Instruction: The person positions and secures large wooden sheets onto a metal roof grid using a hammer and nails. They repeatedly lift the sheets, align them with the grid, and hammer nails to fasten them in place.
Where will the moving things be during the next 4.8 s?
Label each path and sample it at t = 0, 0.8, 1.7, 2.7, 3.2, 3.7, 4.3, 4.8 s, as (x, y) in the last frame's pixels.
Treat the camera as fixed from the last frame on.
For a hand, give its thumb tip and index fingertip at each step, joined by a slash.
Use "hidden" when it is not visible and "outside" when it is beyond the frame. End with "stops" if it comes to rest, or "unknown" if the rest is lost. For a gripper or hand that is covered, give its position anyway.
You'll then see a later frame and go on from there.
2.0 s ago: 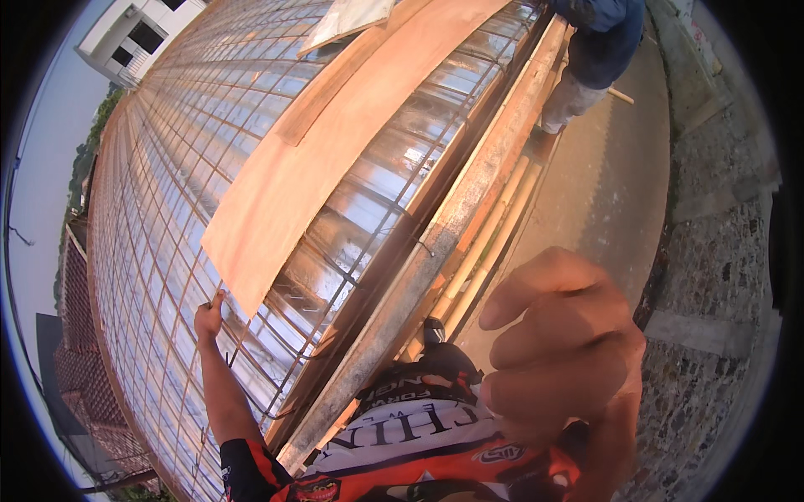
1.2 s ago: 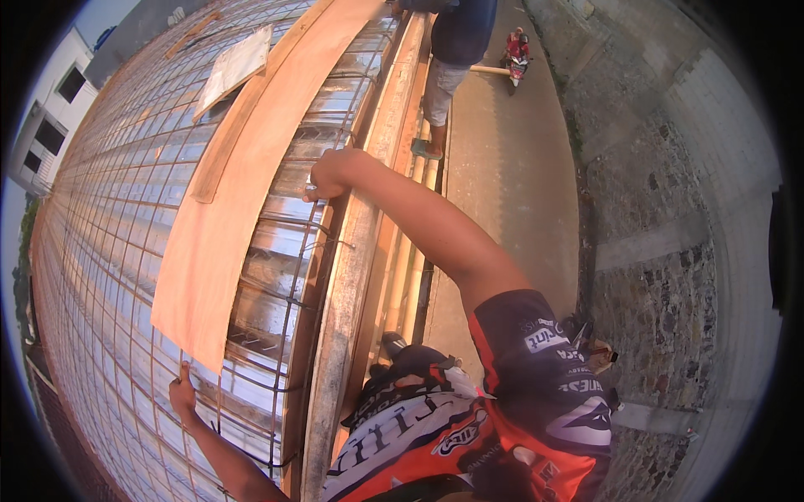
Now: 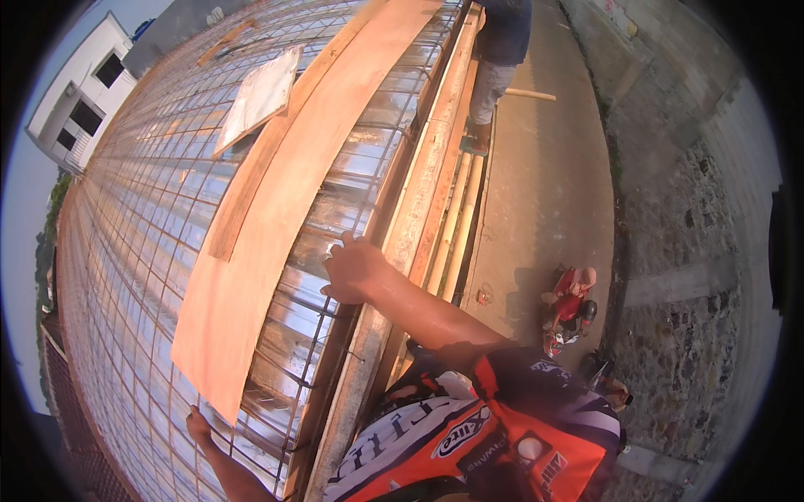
right hand: (328, 290)/(338, 270) (333, 277)/(331, 253) (355, 222)/(361, 206) (355, 223)/(358, 205) (357, 224)/(359, 207) (462, 247)/(462, 247) (441, 358)/(447, 357) (461, 363)/(465, 362)

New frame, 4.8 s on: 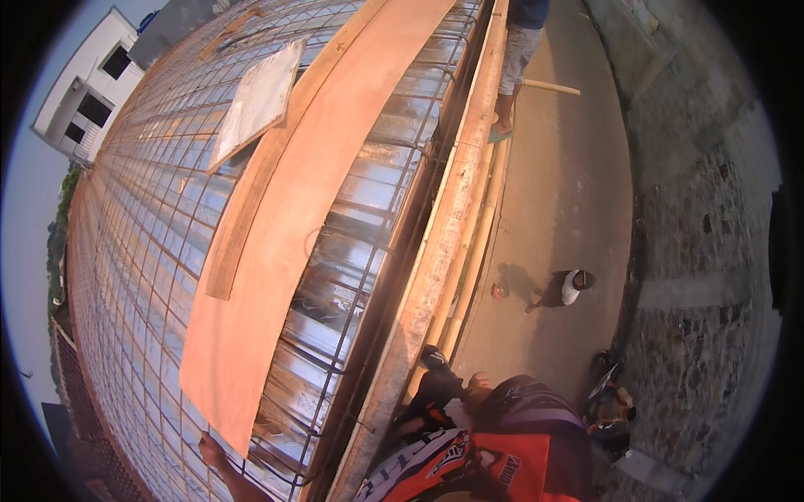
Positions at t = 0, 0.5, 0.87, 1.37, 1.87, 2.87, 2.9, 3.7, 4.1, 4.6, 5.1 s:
claw hammer with wooden handle: hidden hidden hidden hidden hidden (419, 11) (419, 11) (419, 11) (423, 15) (401, 45) (357, 83)
left hand: (202, 431)/(206, 437) (203, 433)/(207, 439) (199, 430)/(203, 437) (201, 436)/(206, 442) (201, 429)/(206, 435) (205, 440)/(213, 445) (205, 440)/(212, 445) (204, 444)/(213, 456) (203, 442)/(210, 449) stops
right hand: (473, 383)/(477, 381) (449, 349)/(449, 349) (454, 339)/(444, 338) (500, 309)/(499, 311) (517, 72)/(512, 71) (448, 26)/(448, 24) (447, 27)/(447, 24) (443, 10)/(451, 11) (442, 16)/(448, 19) (427, 33)/(415, 26) (386, 79)/(379, 68)

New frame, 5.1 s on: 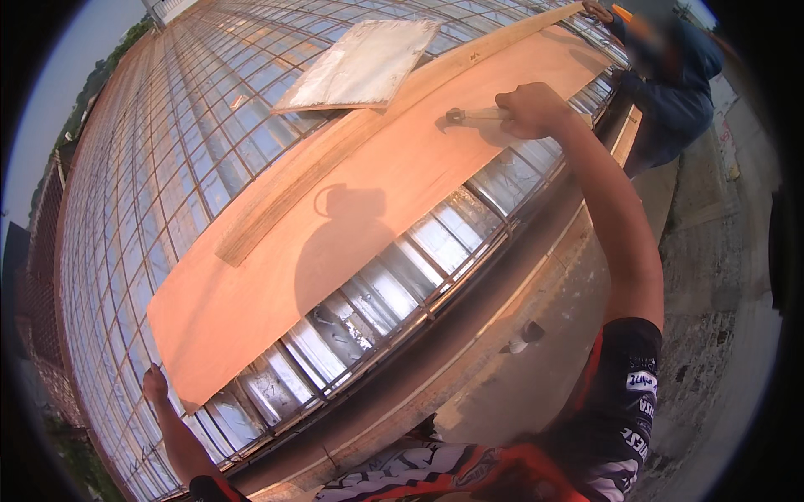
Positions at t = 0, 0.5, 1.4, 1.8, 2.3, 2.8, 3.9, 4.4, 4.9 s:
claw hammer with wooden handle: (487, 117) (430, 255) (200, 365) (200, 363) (183, 328) (180, 322) (325, 452) (316, 446) (355, 449)
left hand: (152, 363)/(153, 370) (155, 361)/(156, 367) (165, 357)/(160, 354) (168, 361)/(162, 355) (173, 362)/(170, 356) (177, 361)/(175, 358) (158, 350)/(157, 348) (155, 342)/(156, 342) (158, 348)/(157, 349)
right hand: (513, 127)/(511, 109) (441, 213)/(418, 207) (195, 336)/(203, 331) (203, 333)/(220, 320) (201, 323)/(214, 312) (202, 312)/(203, 305) (321, 442)/(318, 436) (306, 438)/(306, 435) (352, 435)/(352, 432)

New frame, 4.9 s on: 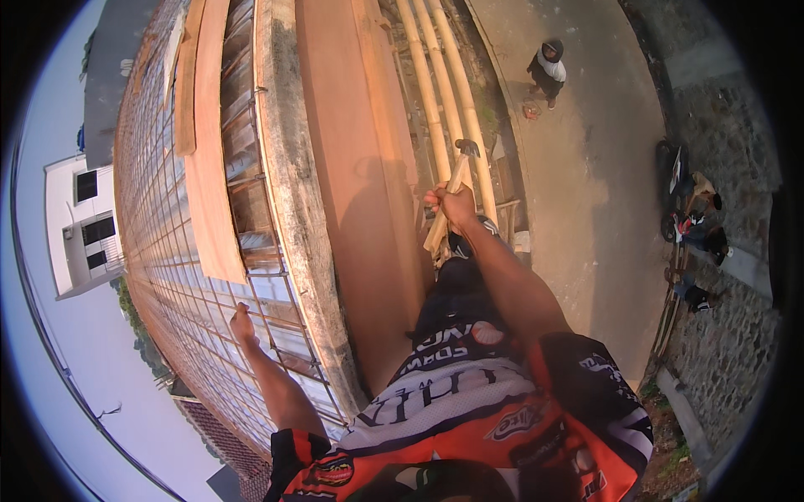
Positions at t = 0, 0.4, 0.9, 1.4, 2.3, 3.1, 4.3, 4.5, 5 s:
claw hammer with wooden handle: (450, 195) (426, 186) (416, 171) (435, 153) (404, 154) (434, 154) (483, 204) (457, 212) (444, 213)
left hand: (243, 306)/(249, 312) (240, 314)/(244, 324) (239, 316)/(242, 326) (240, 318)/(243, 327) (240, 315)/(245, 323) (241, 317)/(246, 323) (242, 313)/(247, 320) stops
right hand: (435, 189)/(434, 187) (416, 193)/(419, 193) (410, 179)/(411, 179) (427, 162)/(430, 163) (402, 161)/(406, 160) (421, 162)/(424, 162) (489, 190)/(480, 196) (461, 209)/(453, 219) (448, 208)/(442, 218)

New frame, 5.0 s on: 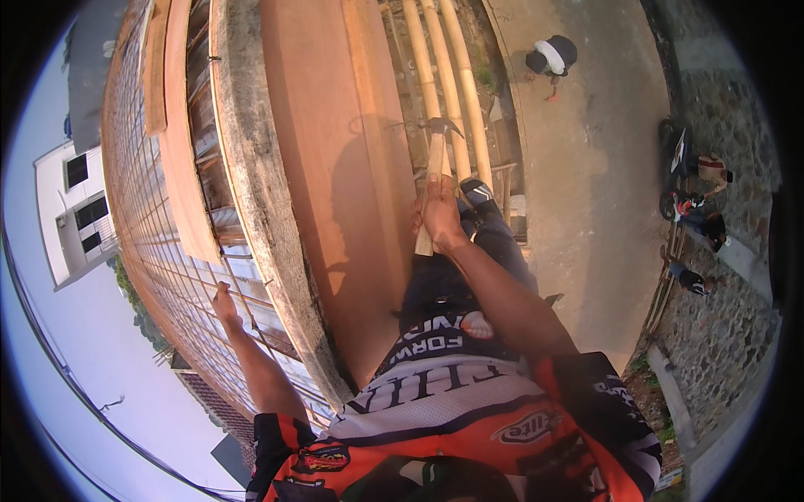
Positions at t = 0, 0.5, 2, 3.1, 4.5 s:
claw hammer with wooden handle: (435, 179) (467, 166) (503, 170) (225, 42) (67, 124)
right hand: (438, 174)/(432, 185) (472, 165)/(464, 173) (487, 164)/(475, 168) (196, 104)/(216, 108) (38, 137)/(50, 128)

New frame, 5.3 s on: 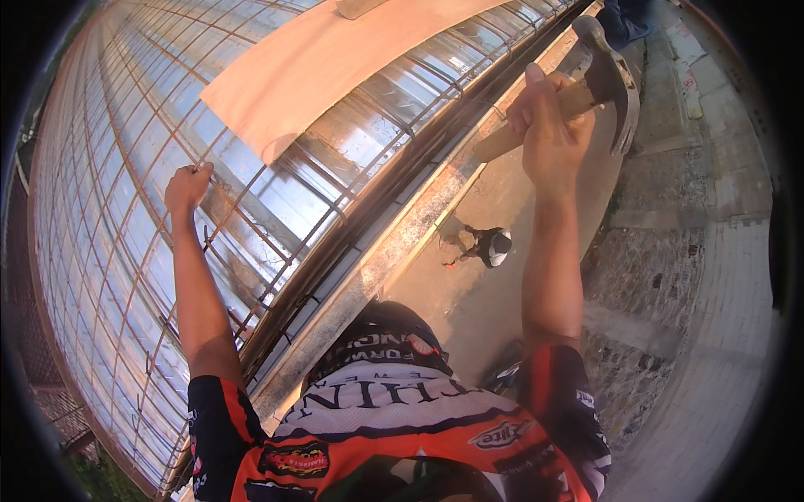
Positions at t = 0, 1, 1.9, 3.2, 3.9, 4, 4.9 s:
claw hammer with wooden handle: (562, 107) (428, 285) (446, 286) (442, 281) (416, 267) (425, 270) (444, 275)
left hand: (206, 168)/(197, 180) (189, 159)/(183, 172) (188, 160)/(182, 167) (188, 163)/(181, 172) (194, 160)/(187, 172) (193, 161)/(186, 173) (195, 168)/(187, 182)
right hand: (558, 65)/(554, 99) (437, 282)/(427, 283) (455, 282)/(445, 280) (450, 278)/(439, 279) (446, 278)/(434, 274) (443, 274)/(430, 273) (449, 271)/(437, 272)

